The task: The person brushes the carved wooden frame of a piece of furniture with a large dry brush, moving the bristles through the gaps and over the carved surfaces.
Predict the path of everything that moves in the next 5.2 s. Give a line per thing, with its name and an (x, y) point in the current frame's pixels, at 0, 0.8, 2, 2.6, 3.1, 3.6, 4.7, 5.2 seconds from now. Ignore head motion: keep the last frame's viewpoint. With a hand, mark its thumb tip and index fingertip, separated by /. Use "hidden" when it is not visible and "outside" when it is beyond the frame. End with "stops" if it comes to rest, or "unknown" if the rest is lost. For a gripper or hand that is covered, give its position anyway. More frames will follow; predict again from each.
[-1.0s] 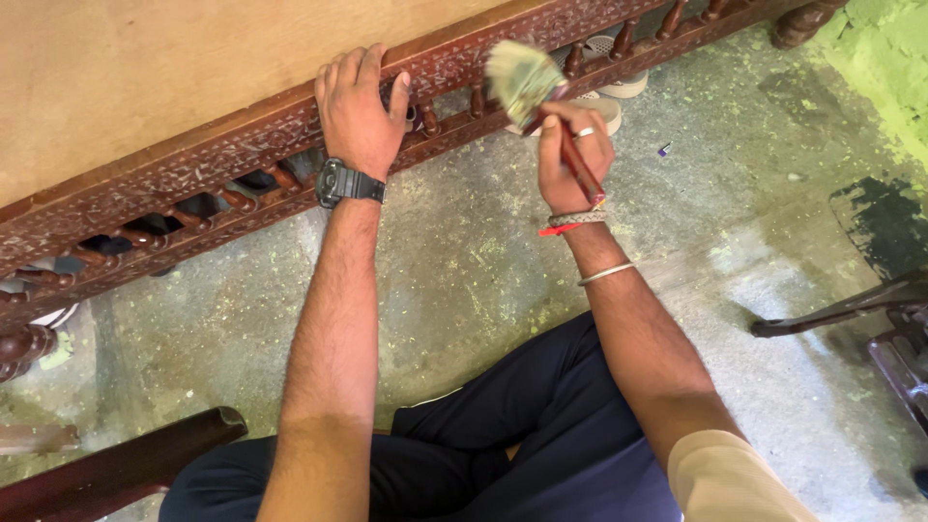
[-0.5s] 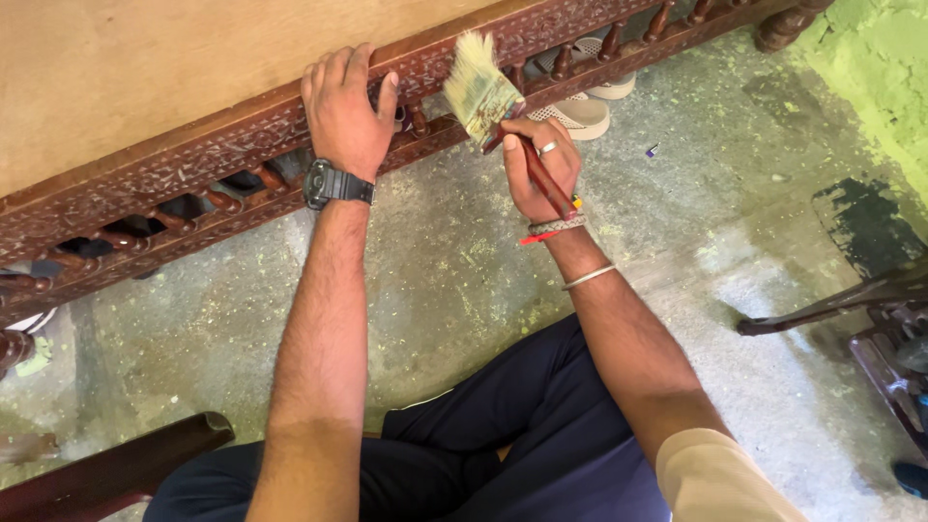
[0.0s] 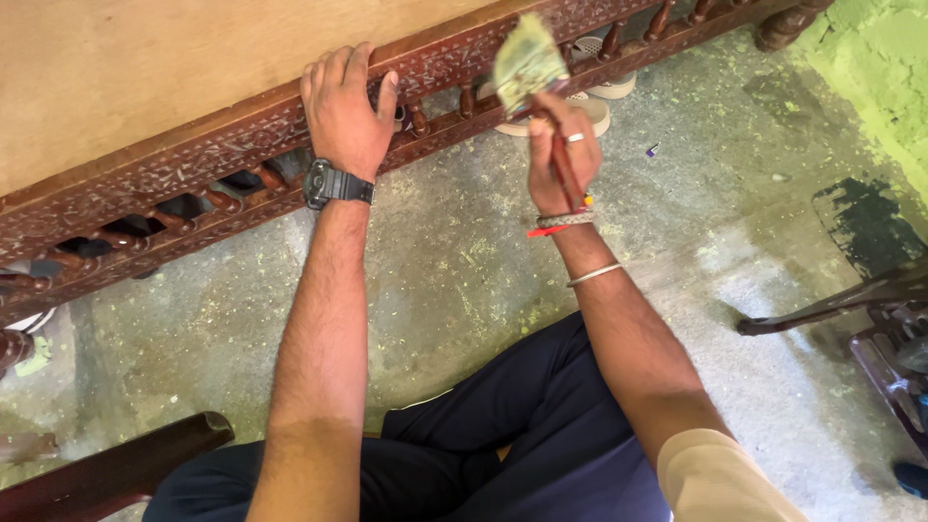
large paintbrush with red-brown handle: (542, 104) (491, 135) (536, 104) (549, 97) (563, 93) (592, 88) (553, 99) (450, 160)
right hand: (536, 118)/(543, 92) (480, 146)/(490, 129) (526, 116)/(549, 85) (538, 111)/(564, 82) (551, 105)/(579, 79) (578, 95)/(606, 72) (537, 108)/(565, 85) (446, 175)/(460, 143)

